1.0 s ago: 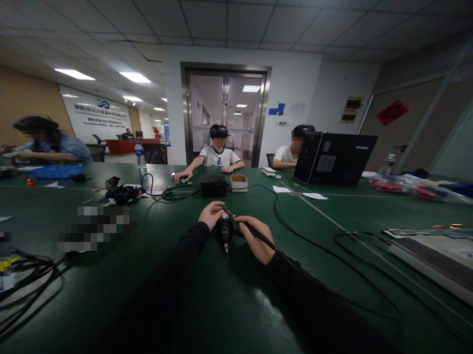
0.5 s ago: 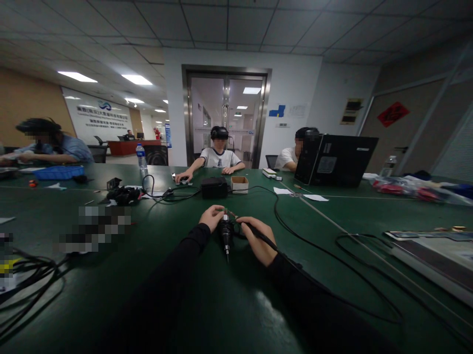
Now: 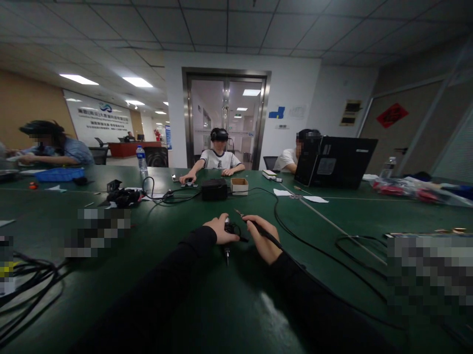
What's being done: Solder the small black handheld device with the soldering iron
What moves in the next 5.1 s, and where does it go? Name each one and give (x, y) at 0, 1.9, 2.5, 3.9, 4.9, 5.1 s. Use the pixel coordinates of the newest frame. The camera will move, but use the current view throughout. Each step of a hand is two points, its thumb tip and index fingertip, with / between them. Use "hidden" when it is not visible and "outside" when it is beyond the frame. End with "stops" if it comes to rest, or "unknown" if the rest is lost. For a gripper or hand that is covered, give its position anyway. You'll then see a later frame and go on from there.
small black handheld device with metal motor: (228, 239) (127, 277) (230, 237) stops
left hand: (238, 236)/(227, 215) (129, 282)/(140, 249) (240, 243)/(231, 218) (228, 215)/(227, 209) stops

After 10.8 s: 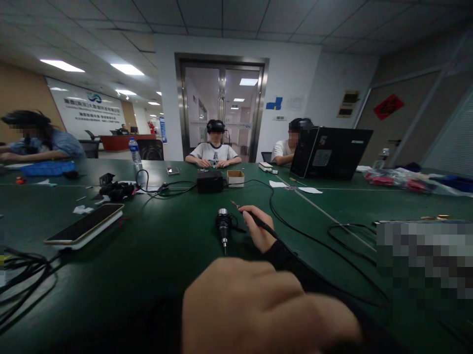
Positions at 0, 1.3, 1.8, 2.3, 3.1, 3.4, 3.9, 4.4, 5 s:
small black handheld device with metal motor: (224, 226) (122, 253) (117, 259) (111, 265) (224, 225) stops

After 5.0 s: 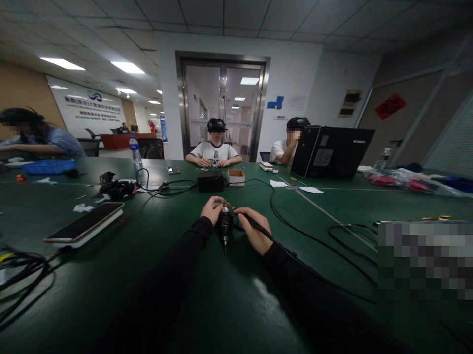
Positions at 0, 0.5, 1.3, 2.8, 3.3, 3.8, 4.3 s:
left hand: (222, 206)/(223, 201) (222, 206)/(222, 201) (223, 206)/(223, 200) (225, 205)/(223, 201) (221, 207)/(221, 204) (220, 209)/(221, 206) (234, 214)/(223, 204)

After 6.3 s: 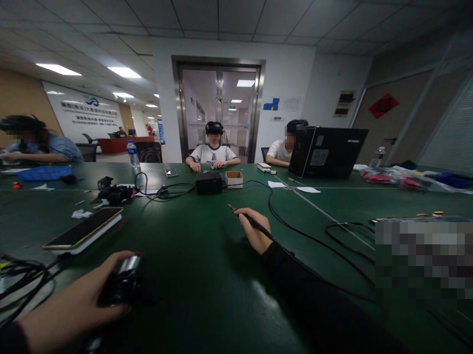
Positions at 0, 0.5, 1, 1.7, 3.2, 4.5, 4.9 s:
small black handheld device with metal motor: hidden (220, 234) (229, 229) stops

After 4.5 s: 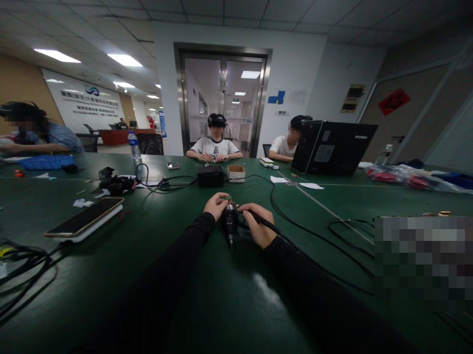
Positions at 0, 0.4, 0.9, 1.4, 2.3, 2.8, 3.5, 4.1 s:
small black handheld device with metal motor: (230, 221) (230, 222) (230, 222) (231, 223) (231, 223) (231, 225) (179, 236) hidden
left hand: (228, 202)/(229, 197) (229, 202)/(229, 197) (227, 202)/(229, 199) (224, 205)/(226, 201) (226, 204)/(228, 204) (237, 228)/(231, 205) (183, 241)/(185, 219) unknown
right hand: (246, 211)/(238, 213) (248, 210)/(241, 213) (249, 209)/(241, 210) stops

